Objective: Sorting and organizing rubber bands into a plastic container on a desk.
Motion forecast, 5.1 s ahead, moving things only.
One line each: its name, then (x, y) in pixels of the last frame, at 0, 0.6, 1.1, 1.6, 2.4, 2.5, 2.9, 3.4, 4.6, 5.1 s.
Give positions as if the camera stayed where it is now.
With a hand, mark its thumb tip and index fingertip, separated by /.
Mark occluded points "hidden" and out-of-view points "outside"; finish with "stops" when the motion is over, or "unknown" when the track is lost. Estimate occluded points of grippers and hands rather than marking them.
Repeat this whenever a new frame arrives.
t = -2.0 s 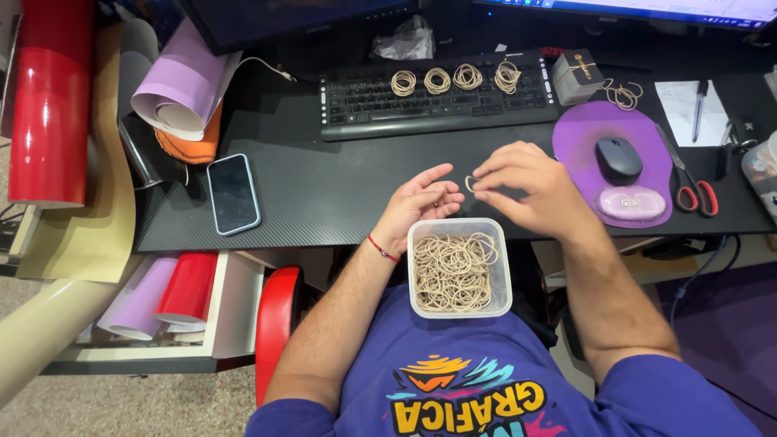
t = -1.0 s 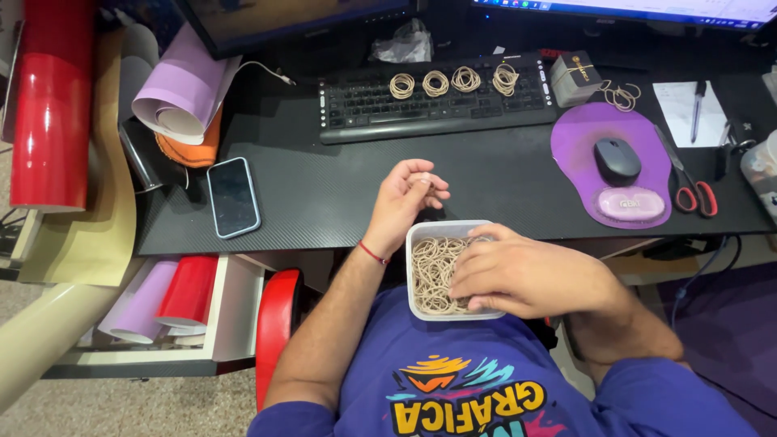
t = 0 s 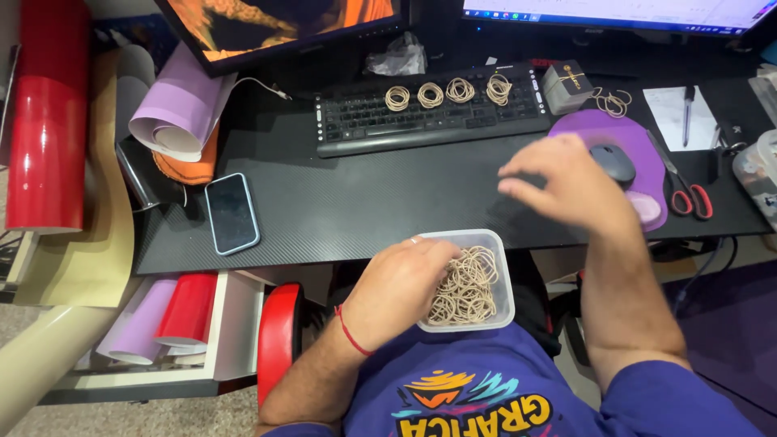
bundle of beige rubber bands: (499, 89) (494, 86) (492, 88) (492, 90) (420, 194) (423, 196) (427, 201) (426, 200) (425, 204) (428, 208)
left hand: (442, 275)/(450, 261) (460, 267)/(452, 249) (463, 270)/(453, 251) (435, 224)/(428, 204) (398, 164)/(429, 164) (403, 165)/(431, 164) (410, 171)/(440, 170) (408, 172)/(441, 171) (408, 175)/(436, 177) (413, 176)/(445, 177)
right hand: (502, 186)/(503, 178) (488, 106)/(494, 97) (493, 101)/(497, 104) (495, 100)/(502, 103) (422, 189)/(425, 177) (426, 190)/(433, 184) (430, 191)/(438, 187) (428, 188)/(426, 182) (443, 242)/(443, 232) (437, 217)/(435, 212)

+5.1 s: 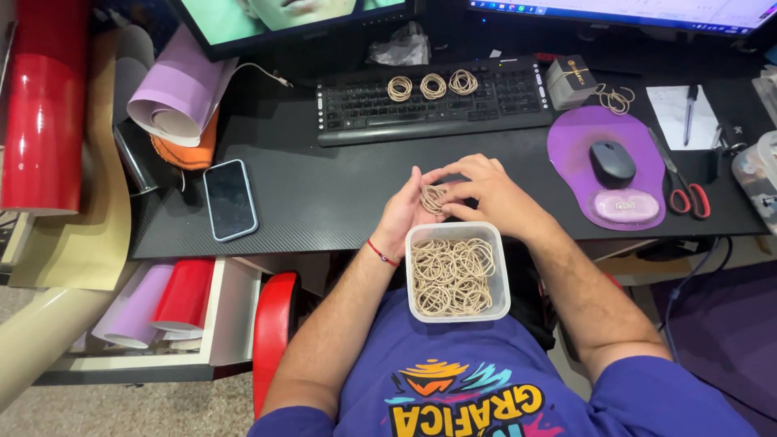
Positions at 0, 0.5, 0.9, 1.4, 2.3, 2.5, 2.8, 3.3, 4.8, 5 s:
single beige rubber band: hidden (449, 173) (464, 212) hidden hidden hidden hidden hidden hidden hidden
single beige rubber band: hidden hidden hidden hidden hidden hidden (453, 176) (469, 245) hidden hidden
right hand: (441, 208)/(439, 204) (459, 190)/(460, 191) (478, 229)/(481, 226) (465, 281)/(459, 265) (442, 205)/(442, 202) (445, 199)/(447, 197) (463, 189)/(466, 189) (481, 258)/(480, 257) (437, 212)/(437, 203) (439, 212)/(440, 207)

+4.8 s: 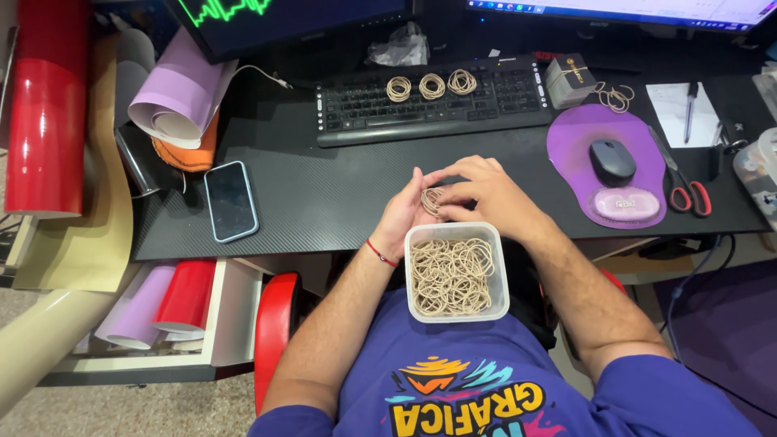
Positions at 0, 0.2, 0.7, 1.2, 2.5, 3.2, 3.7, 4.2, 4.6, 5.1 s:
right hand: (437, 213)/(436, 203) (439, 212)/(439, 207) (445, 202)/(448, 199) (468, 191)/(475, 190) (434, 214)/(433, 199) (452, 190)/(452, 188) (469, 210)/(475, 211) (467, 283)/(465, 259) (464, 199)/(466, 195) (441, 209)/(443, 204)

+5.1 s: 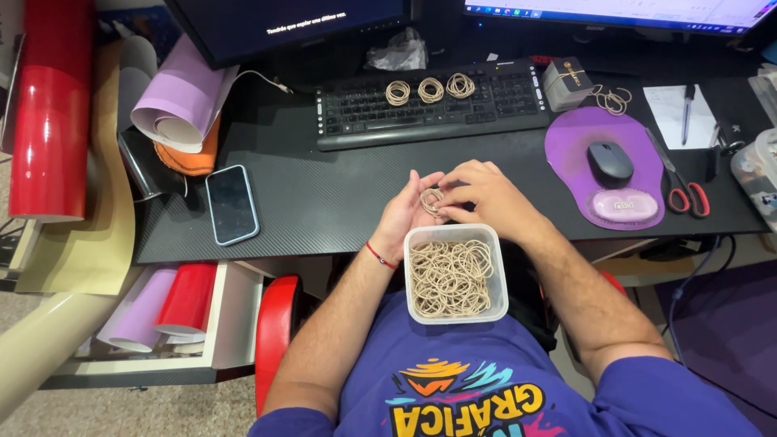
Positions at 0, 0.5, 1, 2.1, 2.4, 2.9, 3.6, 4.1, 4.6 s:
dark computer mouse: (611, 163) (611, 163) (611, 163) (603, 156) (600, 157) (593, 155) (602, 154) (603, 157) (605, 161)
right hand: (441, 211)/(442, 206) (441, 203)/(444, 201) (440, 207)/(444, 202) (571, 162)/(611, 134) (584, 164)/(601, 129) (572, 166)/(593, 133) (580, 160)/(605, 134) (549, 153)/(562, 125) (432, 215)/(431, 206)

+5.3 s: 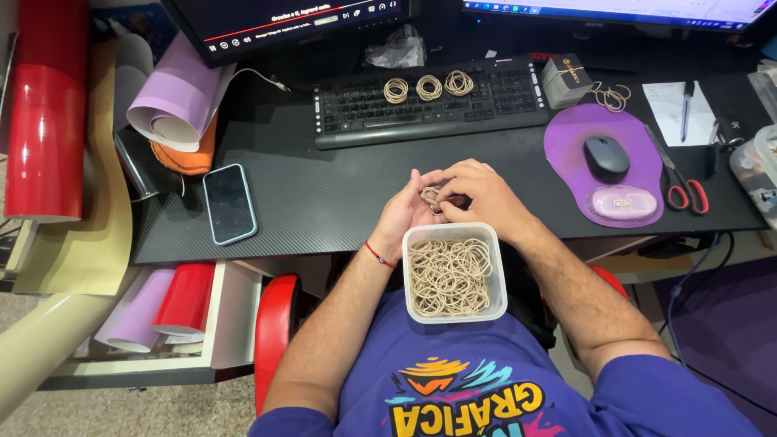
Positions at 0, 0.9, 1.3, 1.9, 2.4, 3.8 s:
single beige rubber band: hidden (452, 176) (469, 237) hidden hidden hidden
left hand: (416, 170)/(444, 173) (434, 189)/(444, 177) (425, 182)/(441, 173) (421, 178)/(444, 174) (425, 172)/(451, 169) (433, 186)/(441, 184)
right hand: (439, 206)/(440, 203) (464, 169)/(461, 164) (466, 220)/(465, 219) (448, 195)/(446, 187) (436, 199)/(436, 191) (454, 180)/(452, 172)

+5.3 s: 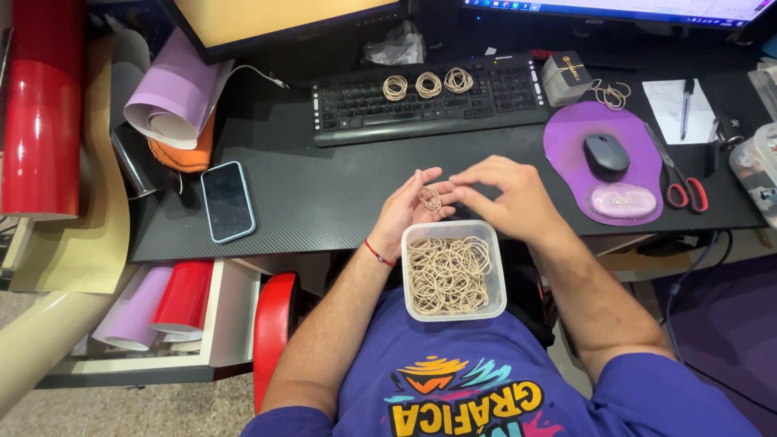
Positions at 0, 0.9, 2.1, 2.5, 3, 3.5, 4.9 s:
single beige rubber band: hidden hidden hidden hidden hidden (446, 184) (488, 270)
left hand: (420, 173)/(441, 170) (421, 174)/(443, 171) (432, 191)/(440, 171) (438, 199)/(443, 172) (437, 194)/(443, 174) (436, 188)/(448, 177) (432, 190)/(443, 174)
right hand: (455, 189)/(454, 184) (439, 202)/(439, 199) (457, 275)/(454, 262) (456, 196)/(456, 193) (444, 200)/(443, 192) (457, 184)/(457, 183) (482, 252)/(479, 255)

